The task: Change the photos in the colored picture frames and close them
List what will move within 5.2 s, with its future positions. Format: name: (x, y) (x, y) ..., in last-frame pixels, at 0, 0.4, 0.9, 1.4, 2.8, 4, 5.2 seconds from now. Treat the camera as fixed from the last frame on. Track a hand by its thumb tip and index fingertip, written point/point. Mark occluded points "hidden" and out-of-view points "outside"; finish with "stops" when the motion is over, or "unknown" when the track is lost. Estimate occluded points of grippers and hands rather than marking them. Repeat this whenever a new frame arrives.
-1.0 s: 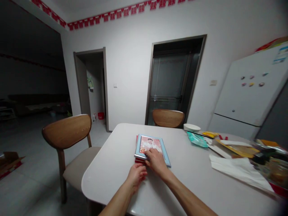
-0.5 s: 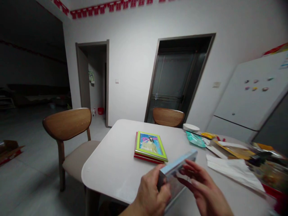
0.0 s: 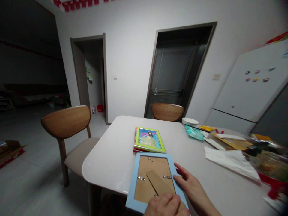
light blue picture frame: (155, 182) (149, 182) (148, 186) (147, 184) (151, 177) (151, 182) (159, 179)
brown backing board with stand (blue frame's): (154, 179) (149, 178) (149, 184) (148, 181) (151, 174) (152, 172) (113, 168)
left hand: (183, 207)/(185, 209) outside/(177, 209) (140, 183)/(137, 161) (138, 186)/(135, 162) (145, 182)/(139, 157) (146, 189)/(138, 163) (174, 203)/(167, 172)
right hand: (173, 172)/(171, 162) (166, 176)/(161, 164) (161, 176)/(158, 175) (156, 167)/(152, 162) (157, 194)/(153, 193) (162, 180)/(157, 169) (171, 164)/(173, 154)

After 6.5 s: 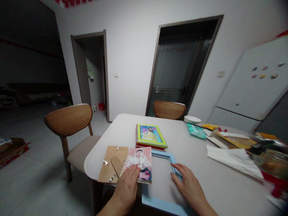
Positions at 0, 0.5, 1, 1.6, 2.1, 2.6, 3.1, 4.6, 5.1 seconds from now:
brown backing board with stand (blue frame's): (113, 164) (113, 164) (113, 164) (116, 164) (118, 164) (160, 175) (158, 174) (162, 177) (161, 174)
pink portrait photo with cream paper backing: (139, 164) (161, 168) (165, 175) (159, 174) (163, 176) hidden hidden hidden hidden
left hand: (134, 182)/(142, 167) (151, 177)/(146, 161) outside/(159, 190) (120, 194)/(125, 171) (108, 180)/(110, 169) (156, 197)/(157, 186) outside/(157, 190) (155, 212)/(154, 193) (154, 211)/(154, 191)
right hand: (172, 172)/(170, 165) (174, 162)/(173, 154) (176, 167)/(174, 159) (160, 171)/(158, 164) (125, 178)/(122, 164) (181, 194)/(173, 181) (173, 193)/(169, 183) (177, 176)/(173, 174) (167, 199)/(159, 195)

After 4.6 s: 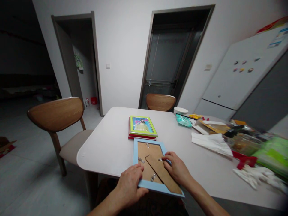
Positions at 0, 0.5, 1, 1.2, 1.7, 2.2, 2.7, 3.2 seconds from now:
left hand: (146, 193)/(145, 178) (145, 192)/(145, 175) (145, 192)/(145, 173) (145, 192)/(144, 174) (145, 192)/(144, 173) (145, 193)/(144, 177) (143, 194)/(143, 176) (151, 197)/(151, 178)
right hand: (165, 161)/(162, 160) (156, 181)/(150, 178) (158, 180)/(151, 174) (163, 160)/(160, 160) (160, 160)/(157, 157) (140, 160)/(138, 163) (146, 143)/(146, 146) (157, 142)/(156, 143)

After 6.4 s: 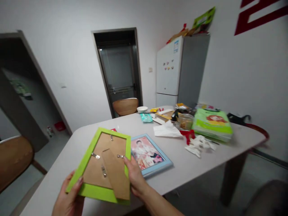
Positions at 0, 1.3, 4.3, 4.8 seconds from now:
lime green picture frame: (106, 163) hidden (118, 191) (113, 193)
brown backing board with stand (green frame's): (107, 162) outside hidden (81, 206)
right hand: (123, 156)/(119, 153) (119, 180)/(117, 183) unknown

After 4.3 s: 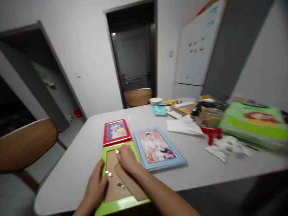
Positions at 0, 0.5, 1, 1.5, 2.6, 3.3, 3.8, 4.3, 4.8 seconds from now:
lime green picture frame: (122, 177) (12, 211) outside outside outside hidden outside outside outside
brown backing board with stand (green frame's): hidden (84, 187) (58, 204) (56, 207) (57, 196) outside stops
blue photo of woman in yellow dress with cream paper backing: hidden hidden hidden hidden (119, 176) (110, 171) (79, 186) (84, 189) (61, 187)
left hand: (103, 176)/(103, 162) (100, 182)/(99, 164) (99, 183)/(99, 165) (99, 182)/(98, 164) (61, 186)/(61, 174) (116, 203)/(112, 172) (62, 205)/(64, 181) (72, 214)/(75, 189) (73, 201)/(80, 179)

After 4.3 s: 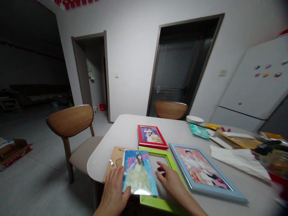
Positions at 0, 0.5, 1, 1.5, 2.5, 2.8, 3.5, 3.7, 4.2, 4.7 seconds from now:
brown backing board with stand (green frame's): (116, 162) (116, 162) (116, 162) (116, 162) (121, 163) (136, 165) (166, 178) (166, 178) (164, 177) (162, 176)
blue photo of woman in yellow dress with cream paper backing: (139, 173) (138, 162) (166, 169) (166, 176) (165, 171) (165, 171) hidden hidden hidden hidden
left hand: (126, 187)/(126, 169) (131, 177)/(139, 162) (147, 173)/(144, 161) (156, 210)/(159, 189) (108, 184)/(112, 170) (130, 185)/(131, 171) (159, 213)/(156, 191) (157, 215)/(153, 192) (157, 213)/(153, 190) (156, 212)/(153, 193)
right hand: (158, 171)/(157, 161) (147, 155)/(143, 156) (174, 161)/(168, 156) (172, 166)/(161, 160) (122, 180)/(121, 166) (149, 180)/(142, 169) (172, 190)/(166, 182) (174, 176)/(169, 172) (173, 175)/(169, 176) (159, 188)/(154, 186)

